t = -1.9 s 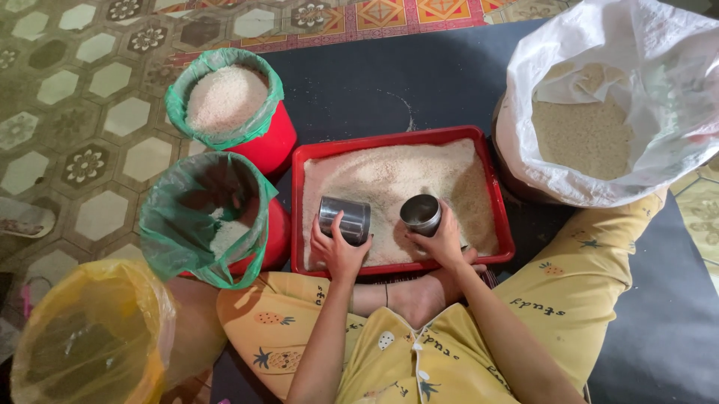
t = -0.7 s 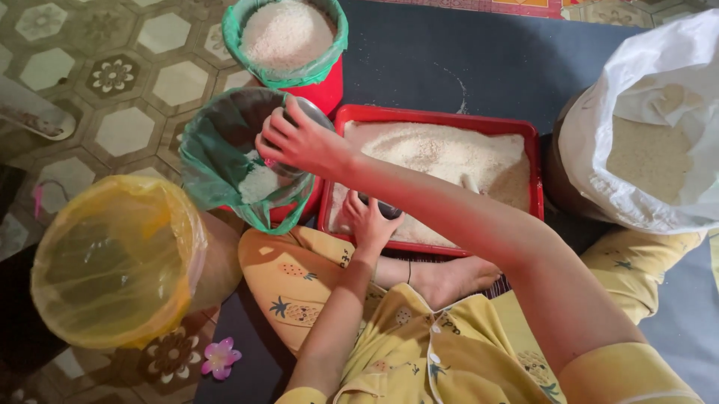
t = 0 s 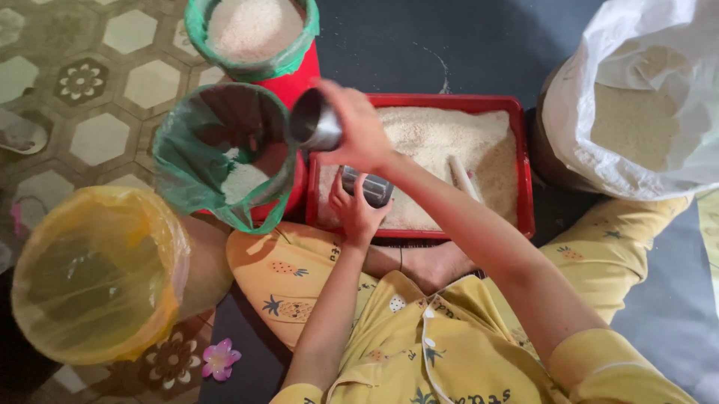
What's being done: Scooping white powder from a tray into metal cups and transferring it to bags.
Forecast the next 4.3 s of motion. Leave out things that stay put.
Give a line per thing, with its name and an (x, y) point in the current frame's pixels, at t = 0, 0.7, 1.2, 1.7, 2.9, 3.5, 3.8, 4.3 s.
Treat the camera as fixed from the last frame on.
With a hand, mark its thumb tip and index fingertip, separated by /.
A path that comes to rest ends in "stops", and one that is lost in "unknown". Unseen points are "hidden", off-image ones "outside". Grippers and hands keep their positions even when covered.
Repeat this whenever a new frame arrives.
large steel cup: (368, 186) (362, 175) (390, 169) (378, 141) (399, 141) (364, 176) stops
small steel cup: (317, 120) (455, 176) (441, 179) (416, 166) (425, 175) stops
short white leveling tube: (464, 180) (464, 180) (464, 180) (464, 180) (466, 176) (438, 146) (420, 154) (447, 207)
left hand: (390, 200)/(365, 174) (391, 191)/(363, 164) (400, 172)/(361, 166) (397, 146)/(346, 133) (414, 170)/(418, 145) (385, 200)/(365, 170) stops
right hand: (310, 165)/(318, 81) (460, 183)/(467, 192) (453, 186)/(456, 196) (408, 188)/(422, 177) (457, 194)/(470, 185) (441, 160)/(443, 145) (429, 165)/(425, 149) (453, 216)/(452, 181)

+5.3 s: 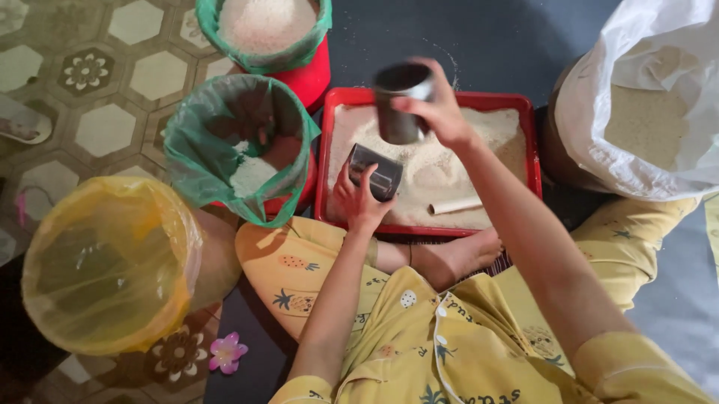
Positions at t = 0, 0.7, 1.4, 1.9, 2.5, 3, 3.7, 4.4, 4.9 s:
large steel cup: (375, 172) (368, 150) (373, 170) (400, 163) (402, 120) (404, 129) (441, 114) (371, 174) (371, 171)
small steel cup: (403, 102) (287, 111) (446, 124) (461, 173) (457, 142) (447, 157) (450, 163) stops
short white leveling tube: (456, 205) (456, 205) (456, 205) (456, 205) (456, 205) (456, 205) (450, 202) (437, 139) (430, 170)
left hand: (394, 196)/(376, 165) (399, 194)/(366, 167) (396, 194)/(374, 163) (429, 173)/(391, 154) (419, 126)/(373, 117) (434, 145)/(398, 117) (450, 147)/(467, 121) (387, 193)/(381, 170) (389, 195)/(376, 167)
right hand: (399, 106)/(407, 66) (272, 131)/(250, 125) (441, 117)/(457, 118) (474, 171)/(472, 187) (427, 161)/(444, 156) (419, 175)/(439, 173) (455, 203)/(449, 195) (445, 150)/(444, 134) (442, 175)/(437, 162)

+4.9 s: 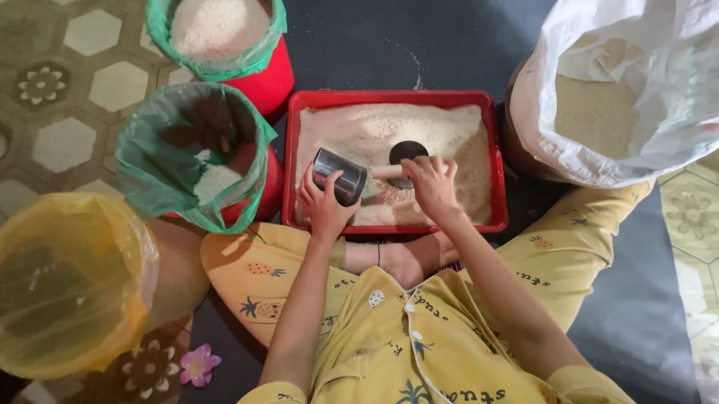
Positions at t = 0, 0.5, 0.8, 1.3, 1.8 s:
small steel cup: (408, 162) (403, 163) (408, 161) (344, 125) (205, 112)
short white leveling tube: (398, 172) (414, 201) stops
right hand: (410, 176)/(403, 164) (392, 180)/(411, 163) (410, 158)/(428, 165) (361, 122)/(376, 78) (213, 127)/(192, 122)

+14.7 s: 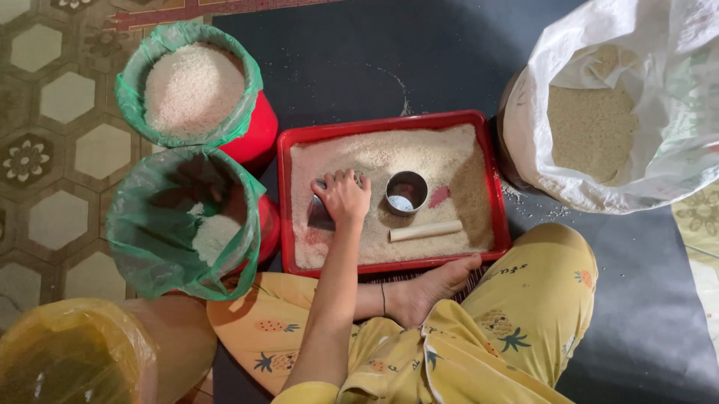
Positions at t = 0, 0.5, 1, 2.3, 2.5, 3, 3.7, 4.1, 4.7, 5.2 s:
large steel cup: (325, 206) (322, 204) (322, 203) (357, 190) (354, 189) (353, 190) (370, 187) (369, 174) (363, 165) (371, 151)
small steel cup: (406, 194) (406, 194) (406, 194) (430, 183) (429, 173) (442, 184) (425, 185) (418, 189) (404, 186) (410, 191)
short white leveling tube: (425, 231) (425, 231) (425, 231) (425, 231) (425, 231) (425, 231) (425, 231) (425, 231) (425, 231) (411, 223)
dark scoop: hidden (639, 301) (569, 381) hidden hidden hidden hidden hidden hidden hidden
left hand: (360, 178)/(352, 181) (358, 172)/(347, 175) (356, 172)/(349, 175) (382, 193)/(347, 174) (380, 199)/(346, 176) (380, 198)/(339, 176) (396, 194)/(356, 174) (358, 175)/(330, 177) (398, 186)/(355, 156) (401, 182)/(402, 158)

